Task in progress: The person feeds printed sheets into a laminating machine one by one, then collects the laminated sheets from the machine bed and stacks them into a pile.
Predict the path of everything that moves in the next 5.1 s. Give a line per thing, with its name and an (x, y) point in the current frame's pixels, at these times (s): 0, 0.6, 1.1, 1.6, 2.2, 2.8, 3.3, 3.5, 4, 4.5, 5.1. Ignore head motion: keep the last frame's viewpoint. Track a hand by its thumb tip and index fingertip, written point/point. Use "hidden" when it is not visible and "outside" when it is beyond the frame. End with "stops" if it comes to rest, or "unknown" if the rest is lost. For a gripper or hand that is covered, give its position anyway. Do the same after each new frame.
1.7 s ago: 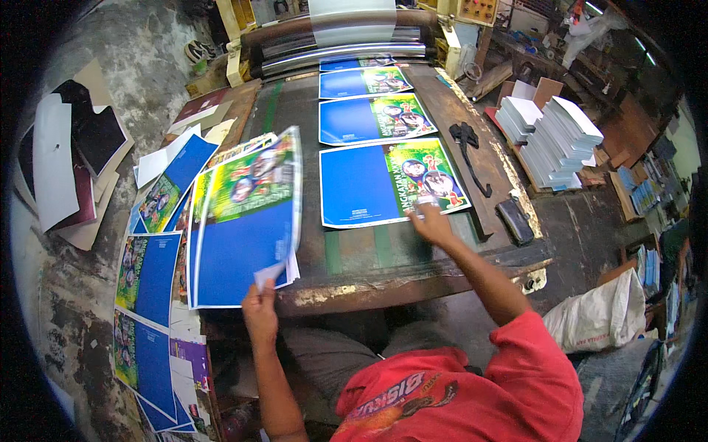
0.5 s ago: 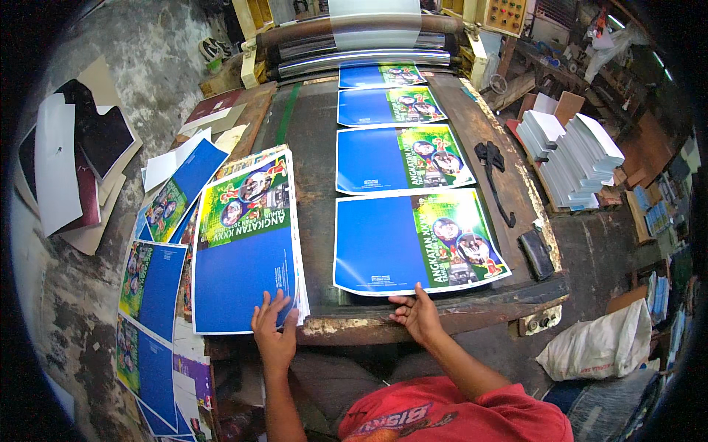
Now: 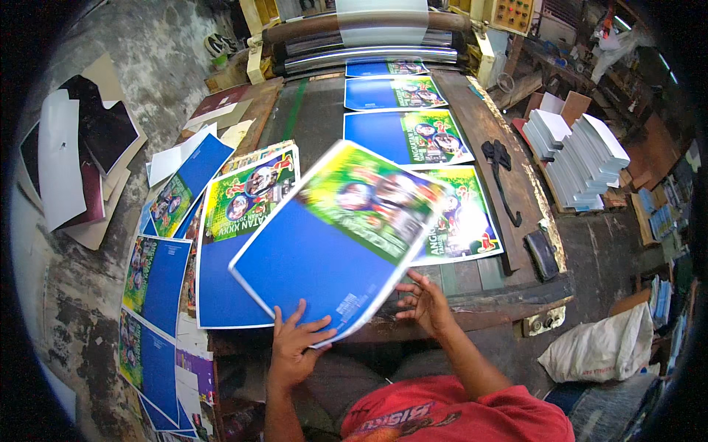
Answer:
blue and green printed sheet: (343, 238) (429, 289) (421, 253) (390, 116) stops
blue and green printed sheet: (234, 232) (234, 232) (247, 234) (343, 247) (427, 305) (422, 267) (402, 162) stops
blue and green printed sheet: hidden hidden hidden (238, 240) (238, 240) (245, 239) (271, 237) (364, 283) (421, 309) (425, 310) (417, 167)
left hand: (328, 343)/(330, 327) (309, 321)/(287, 289) (257, 298)/(266, 290) (331, 341)/(334, 337) (311, 325)/(295, 302) (291, 303)/(287, 295) (302, 336)/(302, 325) (349, 383)/(335, 364) (325, 426)/(318, 426) (319, 420)/(316, 420) (335, 428)/(335, 429)
right hand: (426, 278)/(408, 281) (427, 334)/(411, 342) (442, 303)/(416, 308) (440, 298)/(420, 297) (433, 352)/(419, 357) (444, 315)/(416, 324) (440, 308)/(431, 298) (430, 308)/(416, 308) (433, 345)/(419, 353) (433, 339)/(415, 348) (434, 321)/(419, 315)

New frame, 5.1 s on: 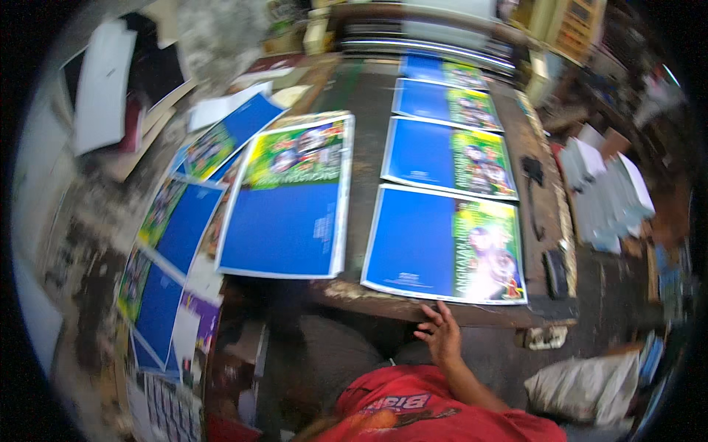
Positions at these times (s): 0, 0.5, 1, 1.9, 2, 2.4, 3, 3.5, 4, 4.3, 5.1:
blue and green printed sheet: (288, 193) (288, 193) (288, 193) (461, 256) (460, 256) (469, 227) (459, 173) stops
blue and green printed sheet: hidden hidden hidden (311, 187) (311, 187) (313, 186) (412, 219) (454, 282) (443, 273) (460, 246) (472, 212)
blue and green printed sheet: hidden hidden hidden hidden hidden hidden (312, 181) (312, 181) (315, 199) (322, 197) (438, 278)
left hand: (321, 399)/(320, 400) (353, 413)/(349, 413) (352, 293)/(334, 245) (350, 293)/(334, 250) (346, 289)/(333, 252) (332, 266)/(328, 254) (360, 300)/(361, 288) (343, 275)/(325, 248) (329, 249)/(321, 246) (334, 275)/(323, 263) (347, 317)/(343, 292)
right hand: (451, 312)/(437, 304) (439, 359)/(446, 353) (429, 371)/(438, 371) (433, 293)/(416, 298) (434, 293)/(416, 298) (453, 263)/(436, 267) (447, 272)/(435, 274) (441, 327)/(428, 333) (451, 316)/(436, 321) (459, 280)/(440, 286) (435, 309)/(424, 310)

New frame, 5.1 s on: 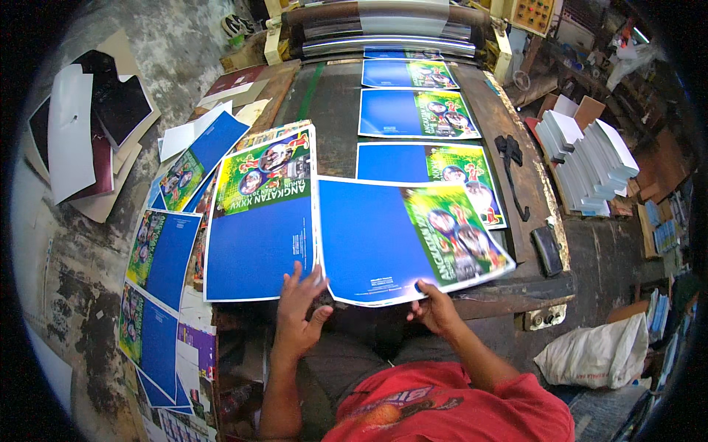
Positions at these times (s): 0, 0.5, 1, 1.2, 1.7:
blue and green printed sheet: (409, 238) (436, 267) (439, 226) (438, 212) (433, 187)
left hand: (332, 306)/(322, 282) (312, 297)/(303, 279) (303, 298)/(298, 284) (281, 286)/(287, 284) (244, 282)/(255, 276)
right hand: (423, 282)/(412, 287) (437, 307)/(414, 317) (443, 263)/(420, 268) (441, 251)/(421, 254) (433, 228)/(418, 230)

